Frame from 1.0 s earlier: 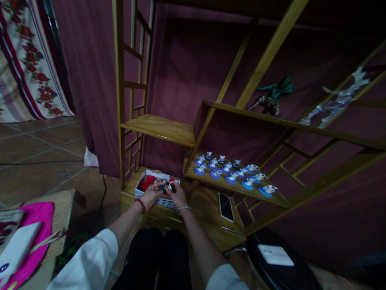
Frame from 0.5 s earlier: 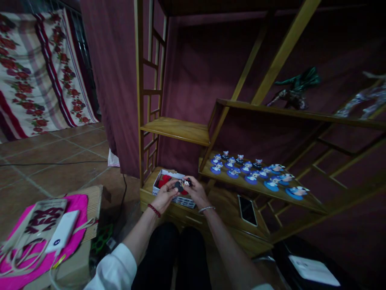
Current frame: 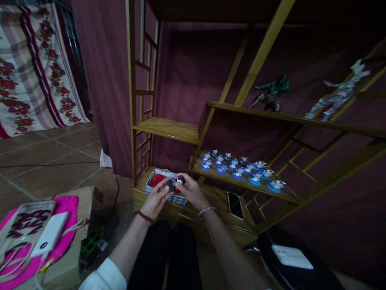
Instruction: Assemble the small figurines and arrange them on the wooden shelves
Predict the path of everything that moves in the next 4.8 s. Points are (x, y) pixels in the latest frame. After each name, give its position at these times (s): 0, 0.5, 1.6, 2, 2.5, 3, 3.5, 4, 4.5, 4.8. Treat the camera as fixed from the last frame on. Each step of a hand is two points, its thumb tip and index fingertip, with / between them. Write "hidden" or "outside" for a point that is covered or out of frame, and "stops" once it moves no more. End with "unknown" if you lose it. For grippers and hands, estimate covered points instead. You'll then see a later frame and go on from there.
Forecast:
left hand: (170, 188)/(171, 179) (166, 184)/(168, 178) (167, 189)/(169, 183) (170, 194)/(171, 189) (171, 193)/(172, 186) (170, 192)/(171, 186) (167, 191)/(169, 184) stops
right hand: (176, 184)/(175, 178) (174, 183)/(172, 175) (173, 187)/(171, 180) (175, 191)/(172, 185) (176, 191)/(173, 185) (176, 189)/(171, 180) (172, 188)/(168, 181) (172, 189)/(169, 187) (170, 189)/(167, 179) (170, 187)/(167, 178)

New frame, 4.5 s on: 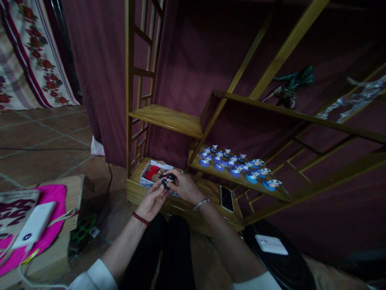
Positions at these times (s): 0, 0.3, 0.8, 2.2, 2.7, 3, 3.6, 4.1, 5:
small black-haired figurine with round black base: (168, 180) (167, 178) (168, 178) (168, 174) (167, 173) (166, 173) (162, 167) (158, 175) (163, 179)
left hand: (165, 186)/(166, 178) (164, 185)/(165, 177) (165, 185)/(165, 177) (165, 182)/(166, 174) (164, 181)/(165, 174) (162, 180)/(163, 172) (160, 174)/(161, 166) (156, 173)/(156, 168) (160, 181)/(160, 180)
right hand: (169, 184)/(165, 174) (168, 182)/(165, 173) (168, 181)/(165, 174) (168, 178)/(164, 170) (167, 178)/(164, 169) (166, 179)/(163, 164) (163, 178)/(162, 166) (156, 181)/(154, 169) (161, 185)/(158, 175)

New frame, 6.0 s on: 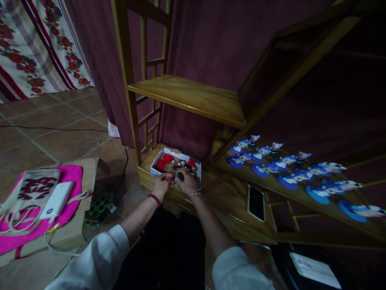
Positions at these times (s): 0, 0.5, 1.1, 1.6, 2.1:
left hand: (172, 179)/(172, 176) (171, 178)/(175, 179) (164, 182)/(170, 179) (134, 183)/(138, 183) (107, 187)/(108, 186)
right hand: (177, 179)/(178, 171) (175, 176)/(177, 175) (176, 175)/(177, 175) (177, 174)/(177, 179) (177, 175)/(178, 179)

